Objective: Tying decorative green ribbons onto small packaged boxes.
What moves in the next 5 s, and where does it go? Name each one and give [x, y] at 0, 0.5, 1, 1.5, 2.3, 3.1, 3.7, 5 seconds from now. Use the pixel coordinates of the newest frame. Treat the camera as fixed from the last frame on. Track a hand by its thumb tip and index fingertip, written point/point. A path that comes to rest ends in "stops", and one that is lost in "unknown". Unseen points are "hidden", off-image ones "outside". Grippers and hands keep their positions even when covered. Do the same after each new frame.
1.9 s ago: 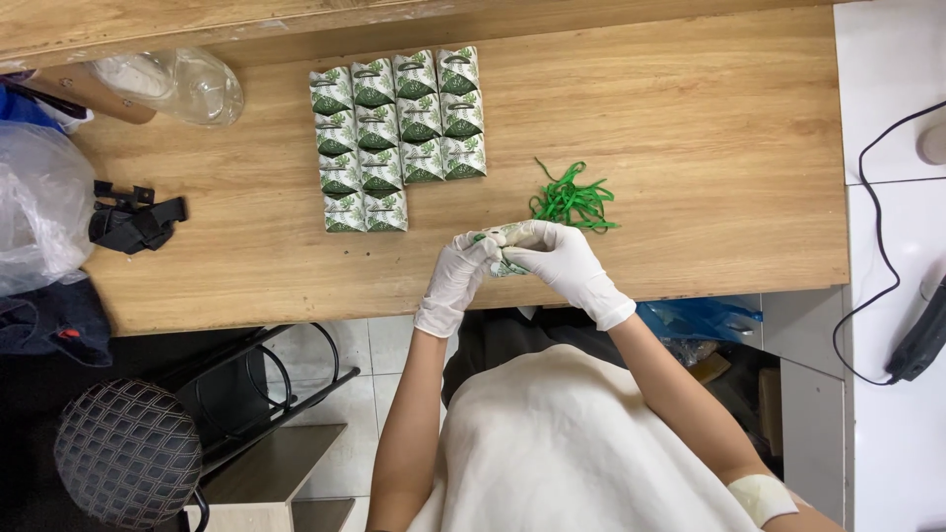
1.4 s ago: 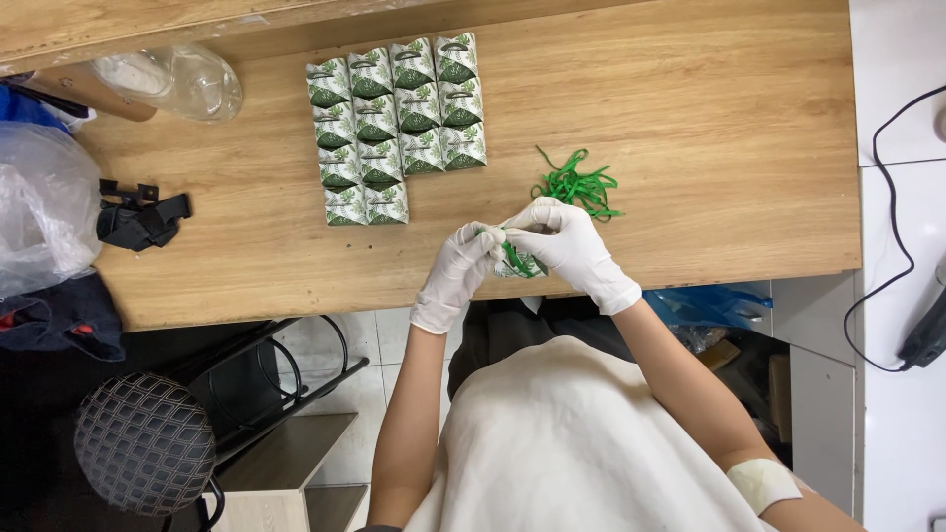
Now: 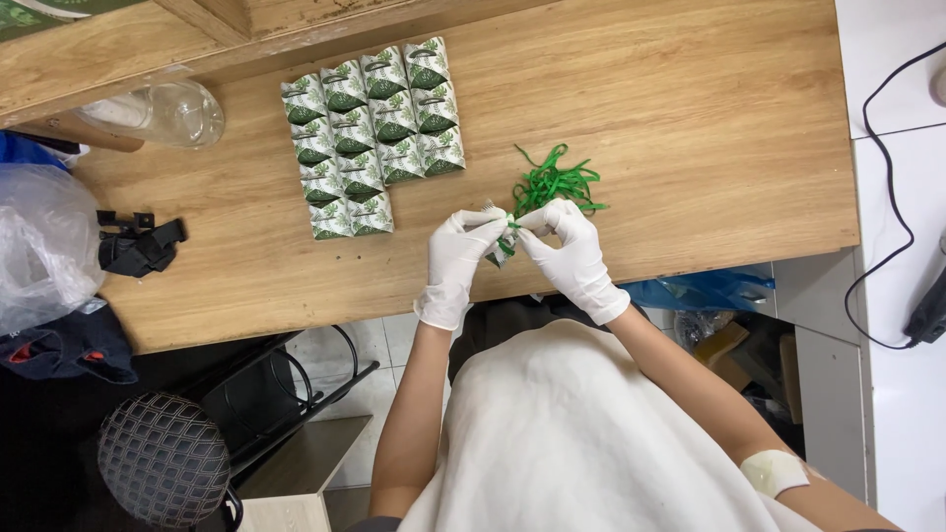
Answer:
green and white leaf-print box: [501, 244] [527, 266] [487, 218] [494, 228] [494, 249] [484, 258] [481, 258] hidden
green ribbon strand: [511, 223] [517, 243] [492, 228] [487, 232] [494, 246] [487, 255] [480, 263] hidden
left hand: [498, 222]/[495, 216] [511, 251]/[511, 225] [479, 222]/[469, 203] [482, 230]/[479, 216] [469, 258]/[467, 256] [400, 225]/[394, 199] [465, 273]/[479, 273] [542, 233]/[554, 208]
right hand: [521, 234]/[525, 224] [523, 259]/[511, 230] [502, 232]/[488, 212] [495, 226]/[492, 225] [519, 242]/[528, 239] [449, 345]/[449, 333] [489, 267]/[495, 257] outside

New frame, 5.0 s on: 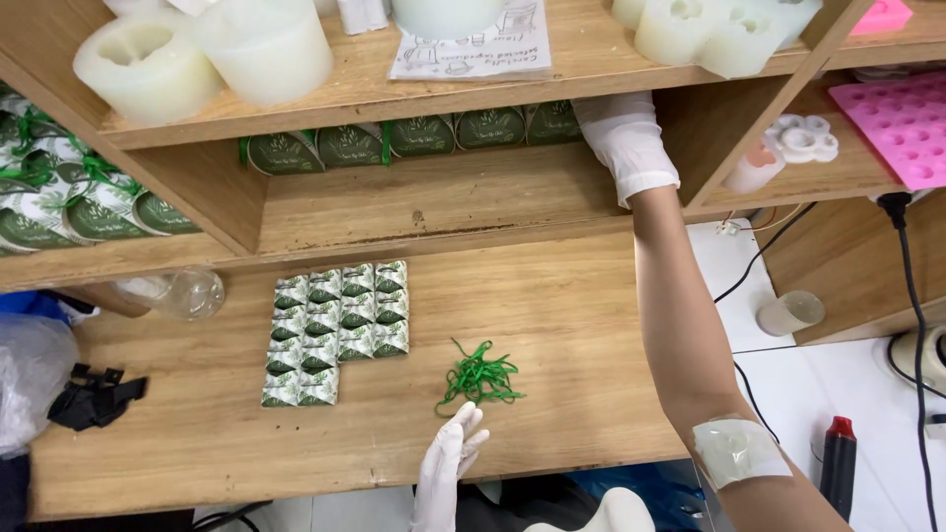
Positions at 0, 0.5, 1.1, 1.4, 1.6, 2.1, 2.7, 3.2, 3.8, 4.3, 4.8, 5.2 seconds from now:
green and white leaf-print box: [318, 389] [318, 389] [318, 389] [318, 389] [318, 389] [282, 375] [377, 412] [379, 403] [379, 403] [397, 420] stops
green ribbon strand: hidden hidden [451, 418] [451, 418] [451, 418] [459, 418] [518, 403] [501, 414] [437, 413] [420, 416] [411, 410] [406, 417]
left hand: [449, 431]/[468, 411] [449, 438]/[460, 420] [325, 428]/[323, 416] [304, 403]/[302, 395] [333, 414]/[333, 406] [301, 409]/[295, 387] [379, 416]/[371, 410] [426, 491]/[401, 508] [308, 447]/[316, 420] [395, 442]/[386, 419] [401, 436]/[392, 415] [402, 436]/[394, 414]
right hand: [577, 81]/[592, 58] [544, 142]/[565, 116] [474, 374]/[476, 365] [477, 409]/[482, 419] [460, 403]/[469, 414] [476, 406]/[482, 409] [539, 387]/[546, 373] [509, 414]/[510, 416] [438, 409]/[444, 408] [425, 410]/[432, 410] [410, 411]/[415, 412] [411, 413]/[417, 413]

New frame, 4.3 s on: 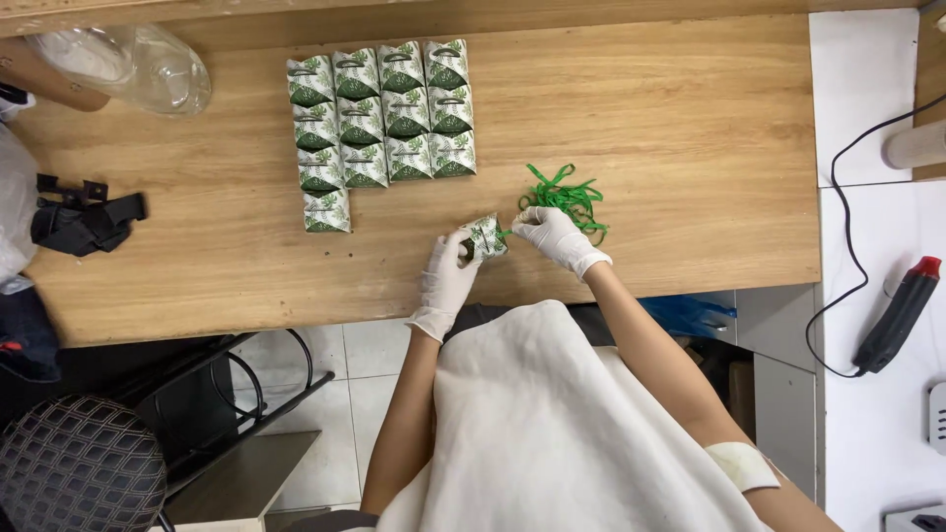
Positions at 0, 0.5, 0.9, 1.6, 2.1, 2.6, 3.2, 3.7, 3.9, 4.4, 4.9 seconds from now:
green and white leaf-print box: [483, 238] [479, 234] [480, 233] [486, 232] [471, 224] [480, 228] [486, 227] [485, 245] [487, 245] [509, 224] [489, 243]
green ribbon strand: [507, 233] [493, 227] [489, 234] [500, 232] [492, 220] [502, 212] [506, 204] [488, 226] [487, 225] [502, 221] [486, 218]
left hand: [479, 260]/[469, 236] [482, 254]/[474, 231] [482, 254]/[473, 230] [456, 237]/[458, 235] [425, 206]/[429, 215] [485, 221]/[481, 204] [501, 221]/[501, 217] [478, 227]/[482, 222] [473, 219]/[478, 215] [495, 230]/[496, 227] [480, 237]/[488, 223]
right hand: [515, 227]/[519, 227] [493, 227]/[495, 228] [496, 230]/[499, 229] [534, 237]/[537, 228] [543, 218]/[554, 217] [535, 204]/[545, 204] [535, 196]/[526, 196] [501, 215]/[498, 219] [510, 216]/[508, 218] [509, 225]/[507, 231] [499, 214]/[491, 216]

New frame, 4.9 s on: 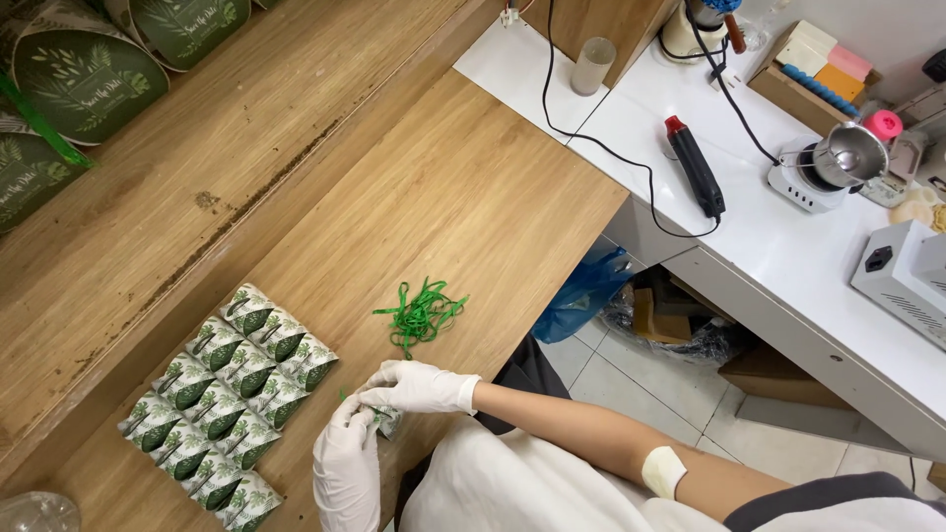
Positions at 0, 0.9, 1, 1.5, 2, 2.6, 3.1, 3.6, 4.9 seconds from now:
green and white leaf-print box: [384, 418] [380, 393] [383, 390] [381, 394] [385, 389] [383, 401] [398, 406] [422, 411] [400, 413]
green ribbon strand: [364, 405] [368, 420] [373, 419] [387, 396] [391, 386] [381, 397] [401, 396] [398, 400] [383, 403]
left hand: [370, 425]/[366, 410] [328, 473]/[327, 471] [334, 470]/[335, 471] [392, 413]/[372, 402] [372, 401]/[372, 400] [371, 395]/[363, 389] [385, 396]/[389, 386] [404, 407]/[407, 398] [389, 401]/[382, 403]
right hand: [366, 398]/[369, 397] [412, 335]/[413, 338] [412, 340]/[414, 341] [401, 396]/[390, 370] [401, 381]/[402, 369] [384, 385]/[380, 381] [393, 389]/[388, 383] [383, 402]/[371, 398] [384, 397]/[387, 393]

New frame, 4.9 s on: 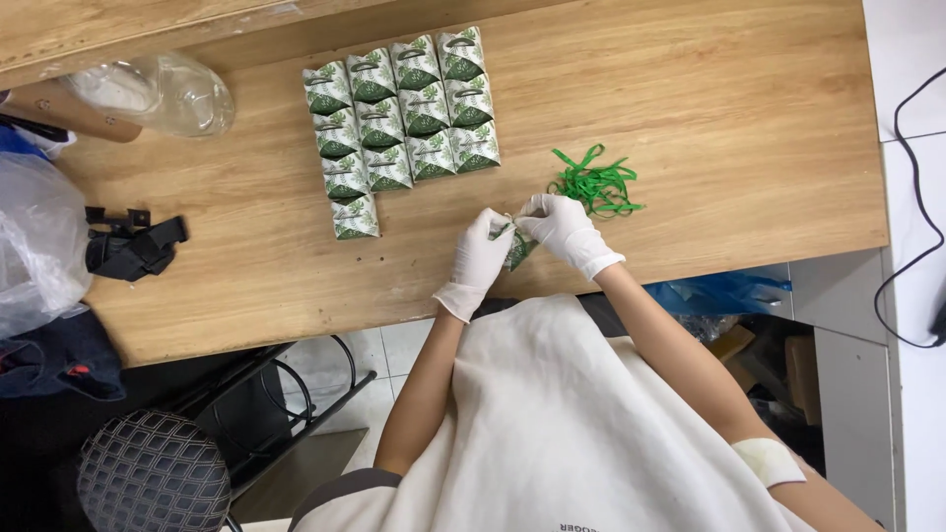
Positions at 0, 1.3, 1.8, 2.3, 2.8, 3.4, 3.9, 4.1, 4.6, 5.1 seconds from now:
green and white leaf-print box: [514, 245] [509, 250] [513, 234] [513, 220] [523, 227] outside outside outside hidden hidden
green ribbon strand: [510, 226] [499, 222] [513, 223] [513, 218] [522, 215] outside hidden hidden hidden hidden
left hand: [512, 228]/[506, 226] [498, 215]/[490, 201] [505, 222]/[501, 208] [491, 229]/[475, 205] [502, 225]/[500, 215] outside outside outside [724, 153]/[739, 101] [518, 245]/[517, 240]
right hand: [520, 221]/[522, 220] [518, 222]/[511, 205] [519, 223]/[523, 219] [529, 229]/[542, 210] [530, 246]/[541, 197] unknown

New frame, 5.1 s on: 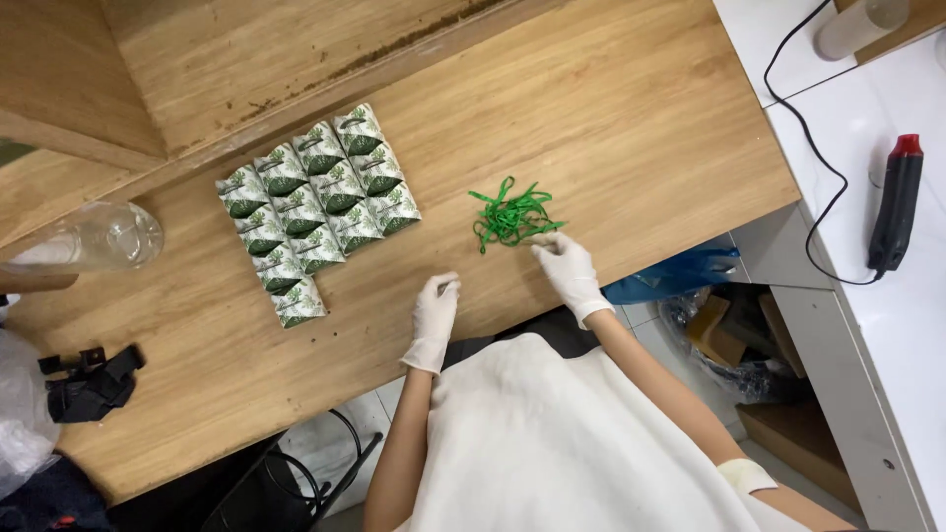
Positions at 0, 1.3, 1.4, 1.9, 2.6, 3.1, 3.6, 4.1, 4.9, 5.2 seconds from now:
green and white leaf-print box: [297, 301] [297, 301] [297, 301] [297, 301] [297, 301] [345, 322] [413, 284] [411, 289] stops
green ribbon strand: hidden [491, 257] [487, 256] [475, 261] [456, 282] [464, 276] [450, 275] [438, 275] [445, 281] [422, 282]
left hand: [455, 284]/[455, 278] [458, 247]/[464, 242] [449, 244]/[453, 239] [462, 257]/[459, 246] [343, 301]/[330, 277] [363, 311]/[351, 310] [440, 284]/[419, 280] [428, 293]/[414, 271] [421, 298]/[411, 299] [364, 300]/[368, 286]
right hand: [537, 245]/[538, 237] [522, 264]/[517, 265] [527, 264]/[524, 266] [484, 249]/[488, 219] [463, 292]/[471, 295] [473, 281]/[478, 279] [459, 279]/[469, 273] [444, 279]/[453, 274] [450, 286]/[457, 271] [495, 261]/[498, 253]

